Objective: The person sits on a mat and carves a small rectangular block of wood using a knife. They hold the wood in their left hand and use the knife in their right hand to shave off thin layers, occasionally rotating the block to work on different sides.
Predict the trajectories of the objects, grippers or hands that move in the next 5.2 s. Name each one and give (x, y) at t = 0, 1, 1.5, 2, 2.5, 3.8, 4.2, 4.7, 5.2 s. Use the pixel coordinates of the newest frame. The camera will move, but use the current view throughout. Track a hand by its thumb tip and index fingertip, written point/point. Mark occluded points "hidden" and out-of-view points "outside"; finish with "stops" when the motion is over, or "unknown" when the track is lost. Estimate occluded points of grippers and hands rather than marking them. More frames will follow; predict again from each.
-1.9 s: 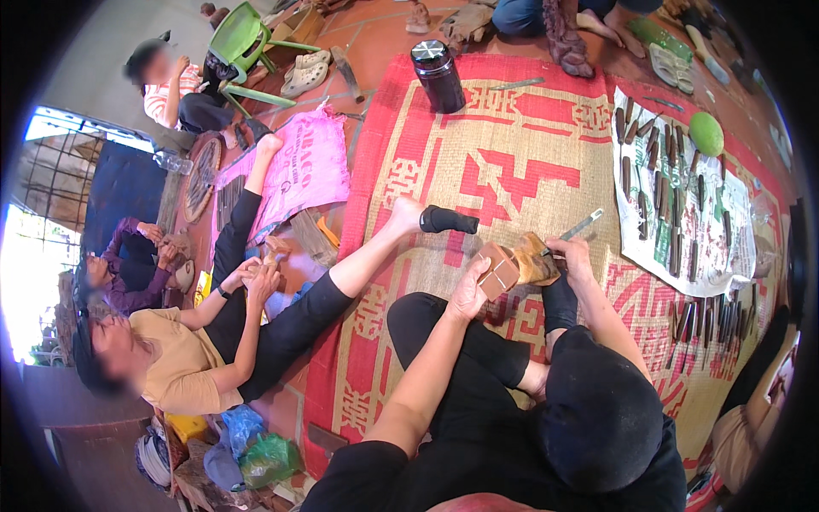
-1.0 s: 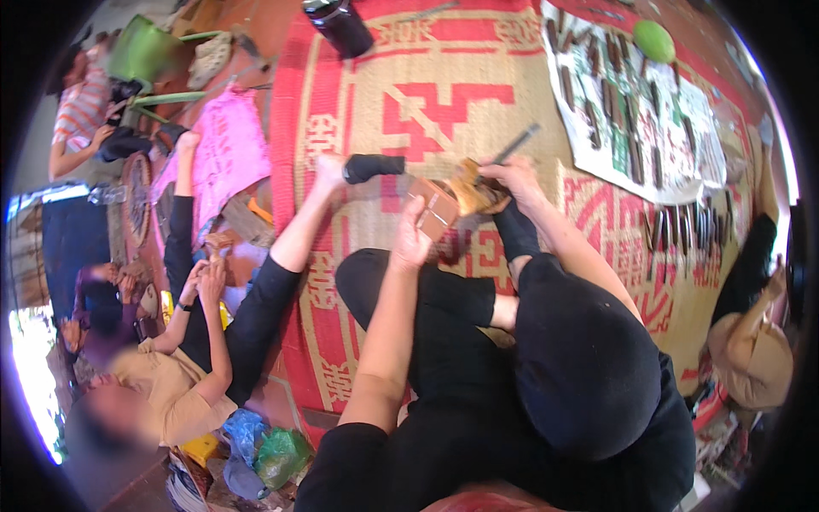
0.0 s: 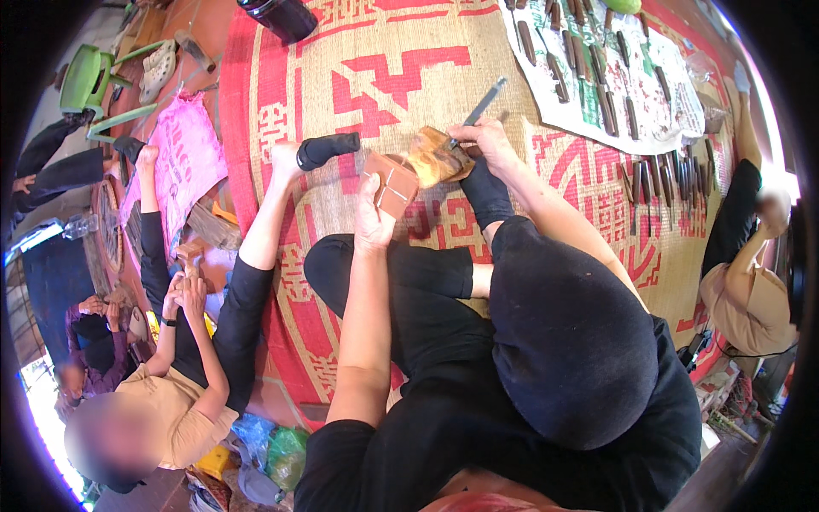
flat metal carving knife: (479, 109) (485, 114) (494, 113) (497, 119) (486, 121) (511, 125) (512, 122) (510, 125) (491, 125)
right hand: (454, 132)/(456, 131) (457, 141)/(457, 135) (462, 143)/(459, 133) (463, 143)/(459, 136) (462, 147)/(457, 137) (480, 141)/(473, 136) (480, 141)/(473, 135) (478, 146)/(474, 143) (466, 150)/(461, 140)

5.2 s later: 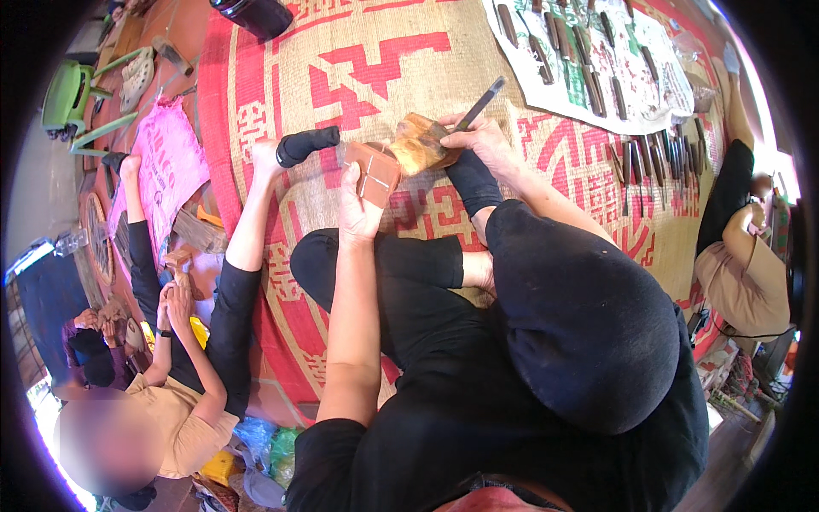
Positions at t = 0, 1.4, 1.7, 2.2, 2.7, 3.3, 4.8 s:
flat metal carving knife: (476, 109) (480, 101) (485, 100) (472, 104) (468, 101) (476, 95) (460, 88)
right hand: (451, 135)/(445, 126) (451, 125)/(447, 120) (455, 121)/(452, 116) (445, 129)/(441, 122) (443, 126)/(440, 121) (445, 120)/(443, 118) (434, 118)/(436, 115)

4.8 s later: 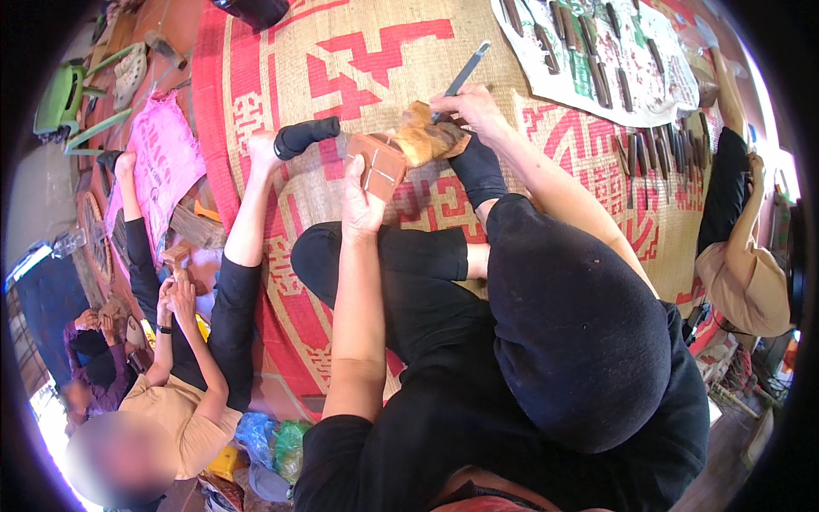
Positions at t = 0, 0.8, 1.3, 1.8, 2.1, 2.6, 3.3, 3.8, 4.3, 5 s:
flat metal carving knife: (462, 77) (459, 77) (454, 79) (463, 75) (459, 71) (458, 72) (463, 71) (444, 75) (458, 73) (446, 68)
right hand: (435, 108)/(437, 105) (432, 108)/(438, 108) (429, 109)/(434, 112) (438, 104)/(442, 104) (438, 97)/(436, 97) (435, 98)/(438, 101) (441, 97)/(440, 96) (423, 105)/(425, 103) (432, 103)/(429, 98) (423, 96)/(422, 93)

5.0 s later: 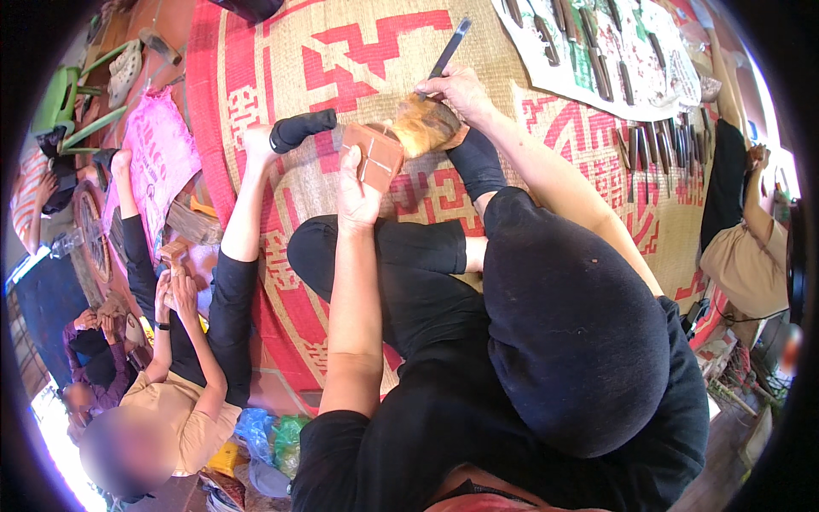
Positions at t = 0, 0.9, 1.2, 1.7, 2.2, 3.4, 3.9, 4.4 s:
wooden carving with square base: (398, 141) (397, 141) (397, 143) (386, 146) stops
flat metal carving knife: (444, 59) (440, 64) (437, 62) (426, 52) (423, 54) (393, 57) (395, 48) (384, 56)
left hand: (352, 148)/(362, 128) (352, 149)/(361, 128) (348, 150)/(359, 128) (339, 161)/(349, 136) (344, 151)/(355, 128) stops
right hand: (420, 87)/(419, 84) (417, 93)/(418, 95) (413, 95)/(413, 94) (407, 87)/(412, 88) (400, 87)/(406, 89) (385, 103)/(397, 95) (384, 89)/(396, 84) (385, 95)/(396, 89)

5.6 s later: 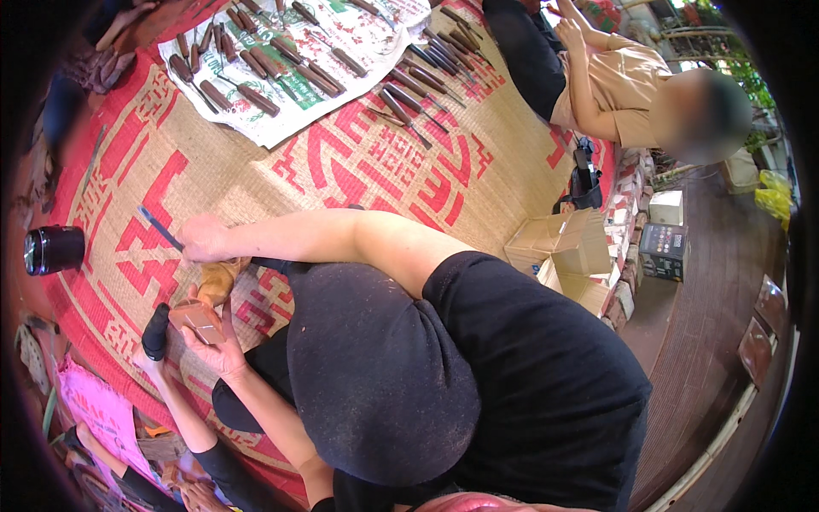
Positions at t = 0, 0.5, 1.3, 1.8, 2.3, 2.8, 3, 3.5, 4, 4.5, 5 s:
wooden carving with square base: (207, 298) (207, 286) (195, 297) (201, 327) (224, 320) (222, 319) (220, 318) (223, 321) (234, 299) (241, 308) (229, 316)
flat metal carving knife: (164, 232) (249, 141) (334, 122) (340, 126) (345, 115) (380, 118) (366, 114) (363, 119) (399, 120) (448, 149) (466, 159)
left hand: (182, 330)/(180, 300) (173, 324)/(174, 298) (163, 337)/(161, 300) (175, 358)/(165, 322) (200, 344)/(184, 305) (199, 347)/(178, 305) (197, 347)/(176, 307) (200, 351)/(180, 314) (198, 351)/(183, 314) (198, 360)/(187, 323) (187, 375)/(176, 339)
right hand: (189, 260)/(190, 249) (247, 192)/(258, 184) (341, 194)/(342, 189) (342, 187)/(341, 180) (346, 173)/(342, 164) (377, 177)/(369, 167) (364, 176)/(357, 166) (363, 181)/(357, 169) (386, 205)/(378, 193) (430, 237)/(422, 223) (439, 256)/(434, 239)

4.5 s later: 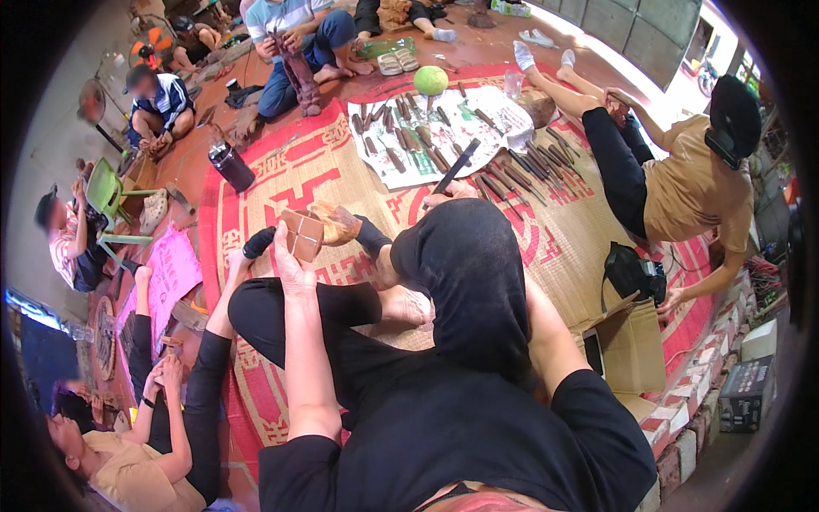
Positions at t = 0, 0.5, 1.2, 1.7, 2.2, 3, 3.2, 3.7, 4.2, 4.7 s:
wooden carving with square base: (317, 230) (309, 228) (305, 246) (316, 223) (324, 236) (314, 238) (312, 237) stops
flat metal carving knife: (456, 168) (449, 160) (410, 168) (394, 164) (370, 184) (334, 183) (340, 182) (339, 184) (331, 200) (330, 192)
left hand: (276, 226)/(286, 217) (265, 228)/(275, 218) (264, 235)/(272, 231) (281, 205)/(290, 205) (292, 221)/(302, 223) (293, 228)/(301, 230) (295, 229)/(300, 231) (296, 224)/(301, 226) stops
right hand: (436, 224)/(438, 221) (427, 223)/(432, 219) (399, 206)/(407, 204) (386, 192)/(394, 188) (371, 210)/(380, 206) (335, 210)/(341, 207) (337, 208)/(341, 205) (337, 207)/(339, 205) (340, 222)/(338, 214) (340, 217)/(339, 213)

